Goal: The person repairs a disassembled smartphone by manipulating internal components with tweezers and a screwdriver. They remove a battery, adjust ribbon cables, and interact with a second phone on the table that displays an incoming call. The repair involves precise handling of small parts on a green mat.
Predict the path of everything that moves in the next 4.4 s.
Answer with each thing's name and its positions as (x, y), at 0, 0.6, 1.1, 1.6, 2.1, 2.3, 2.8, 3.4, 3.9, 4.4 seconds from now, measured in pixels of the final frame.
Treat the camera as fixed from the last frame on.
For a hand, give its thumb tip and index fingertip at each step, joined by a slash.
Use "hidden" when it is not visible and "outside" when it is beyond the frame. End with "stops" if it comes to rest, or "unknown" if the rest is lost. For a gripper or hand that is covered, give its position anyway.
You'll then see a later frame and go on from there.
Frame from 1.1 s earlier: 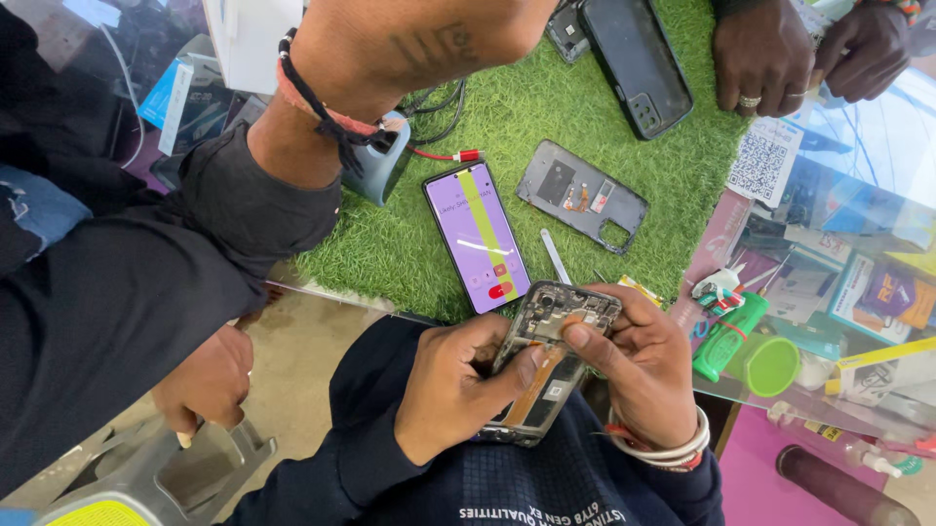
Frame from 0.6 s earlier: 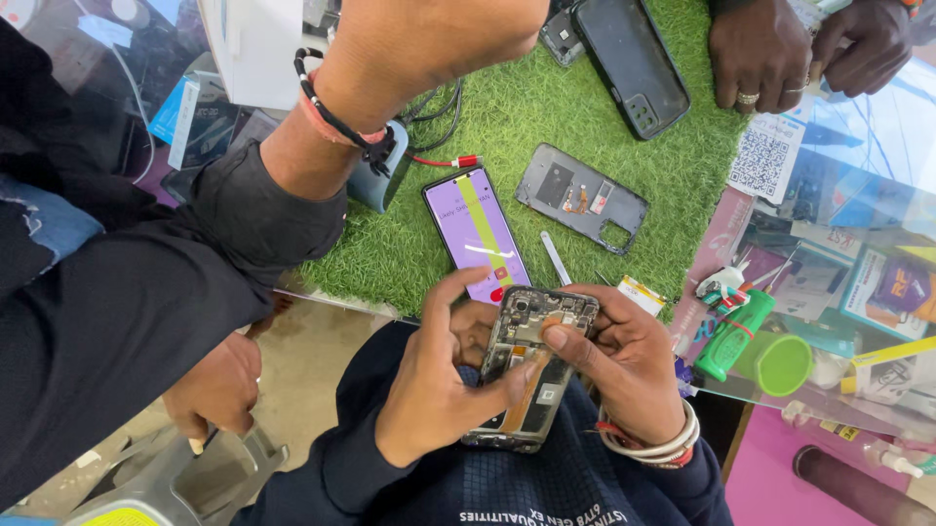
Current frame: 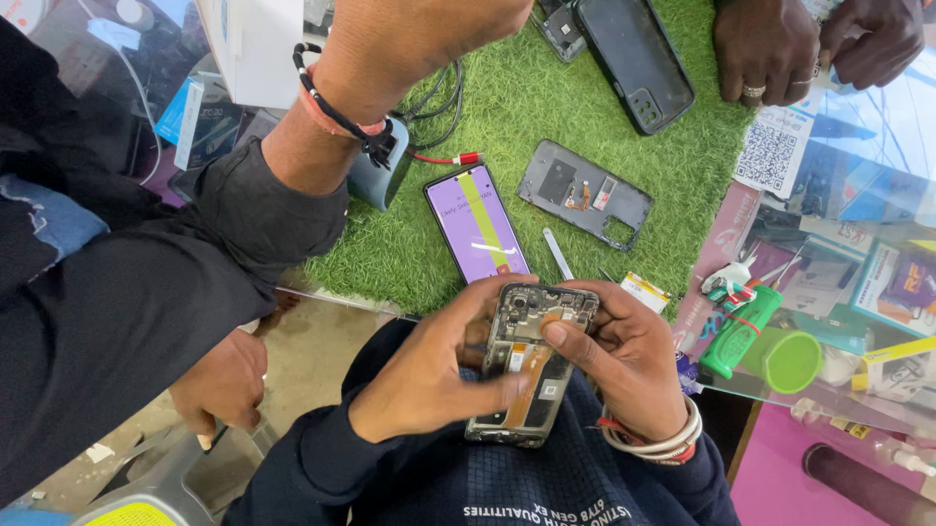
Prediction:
disassembled smartphone with exposed internals: (529, 365) (538, 362) (507, 330) (502, 290) (512, 293) (513, 291) (527, 296) (528, 301) (536, 316) (537, 317)
yellow and white phone battery: (643, 294) (643, 294) (643, 294) (631, 313) (591, 341) (553, 343) (542, 322) (531, 321) (534, 338) (535, 340)
left hand: (520, 386)/(527, 284) (526, 363)/(540, 319) (495, 331)/(491, 277) (492, 292)/(487, 242) (503, 289)/(501, 243) (503, 288)/(503, 243) (525, 308)/(516, 250) (529, 312)/(521, 250) (523, 319)/(533, 267) (523, 324)/(534, 273)
right hand: (558, 331)/(558, 292) (559, 328)/(556, 291) (648, 318)/(681, 302) (620, 320)/(667, 311) (618, 353)/(624, 314) (578, 353)/(587, 312) (567, 336)/(584, 309) (560, 333)/(586, 296) (569, 326)/(576, 287) (585, 305)/(584, 272)

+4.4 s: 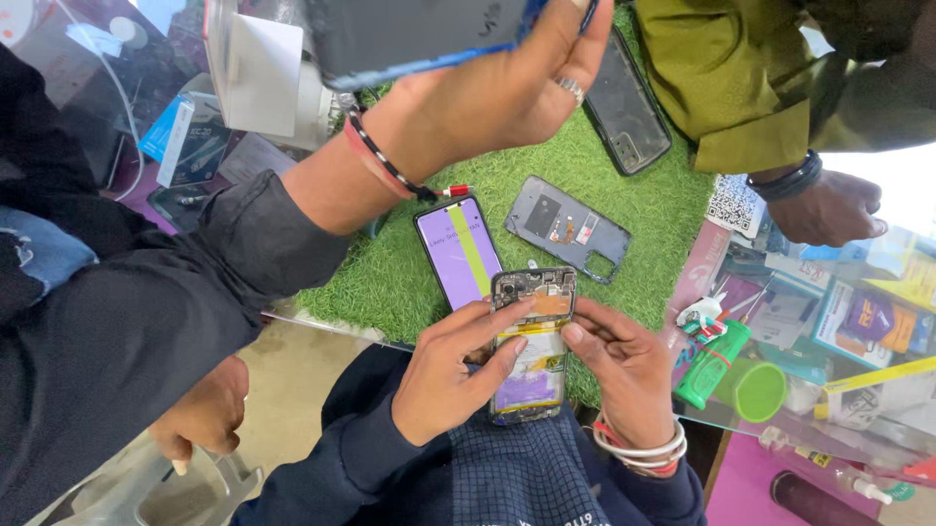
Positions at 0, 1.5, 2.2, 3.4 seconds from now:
disassembled smartphone with exposed internals: (529, 345) (492, 326) (498, 346) (505, 346)
yellow and white phone battery: (528, 368) (496, 347) (501, 369) (504, 367)
left hand: (518, 351)/(528, 302) (477, 331)/(479, 281) (486, 345)/(490, 296) (492, 340)/(498, 294)
right hand: (574, 334)/(573, 303) (741, 317)/(661, 277) (590, 336)/(578, 311) (589, 328)/(560, 314)

